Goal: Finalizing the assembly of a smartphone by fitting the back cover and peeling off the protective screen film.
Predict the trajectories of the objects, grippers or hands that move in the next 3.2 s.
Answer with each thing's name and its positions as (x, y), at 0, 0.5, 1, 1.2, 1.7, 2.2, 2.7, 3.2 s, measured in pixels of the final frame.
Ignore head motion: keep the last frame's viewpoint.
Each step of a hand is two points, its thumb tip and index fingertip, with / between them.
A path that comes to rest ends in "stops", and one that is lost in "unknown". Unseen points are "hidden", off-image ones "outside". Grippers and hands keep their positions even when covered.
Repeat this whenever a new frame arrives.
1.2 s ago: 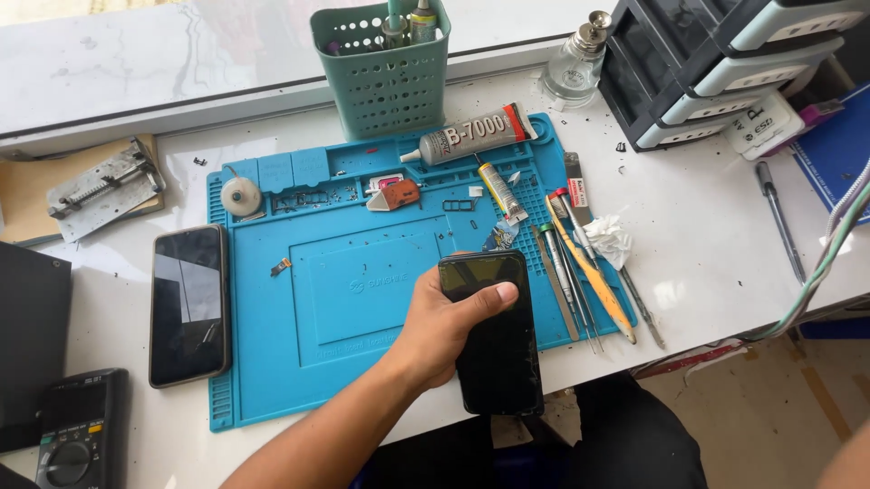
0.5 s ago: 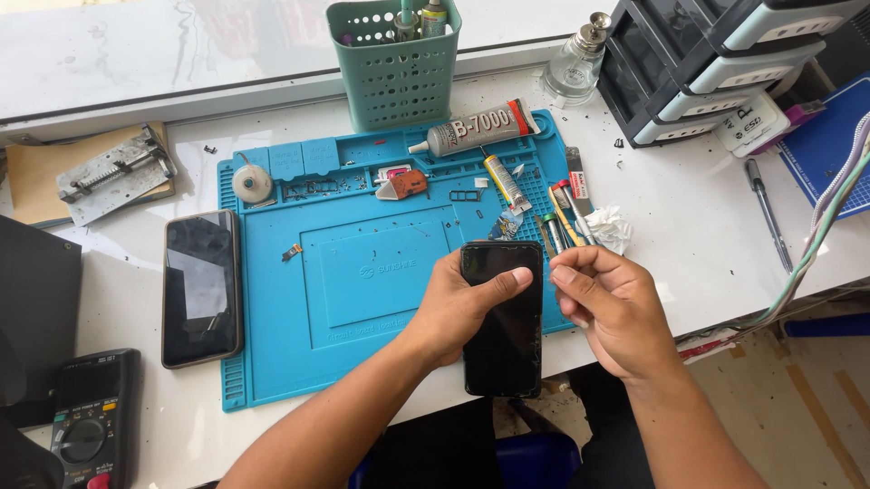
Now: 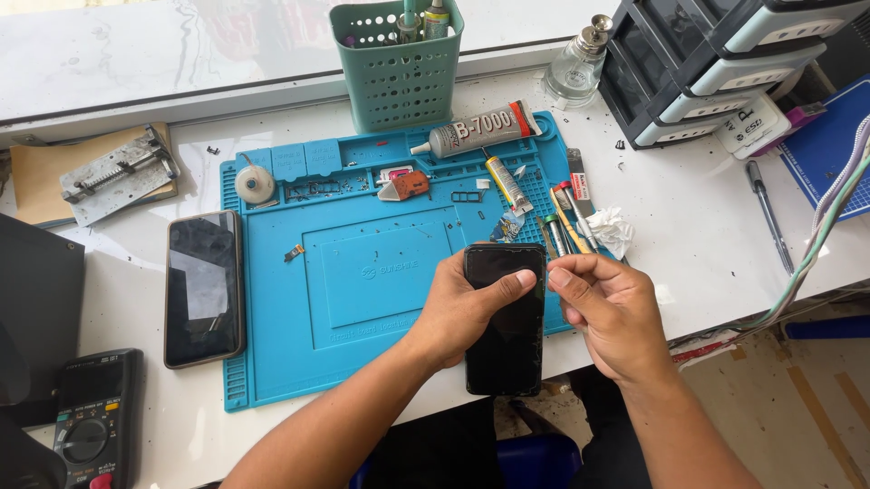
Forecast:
black smartphone without a case: (504, 319) (505, 321) (505, 320) (506, 320) (511, 333) (513, 347) (507, 374) (517, 361)
left hand: (532, 273)/(520, 274) (532, 272)/(521, 271) (532, 272)/(520, 269) (530, 273)/(519, 272) (545, 283)/(531, 285) (545, 280)/(533, 292) (549, 294)/(540, 312) (541, 287)/(531, 299)
right hand: (558, 274)/(551, 268) (555, 273)/(550, 266) (547, 272)/(547, 267) (544, 273)/(546, 267) (554, 266)/(544, 259) (550, 300)/(544, 251) (556, 293)/(542, 274) (547, 305)/(549, 267)

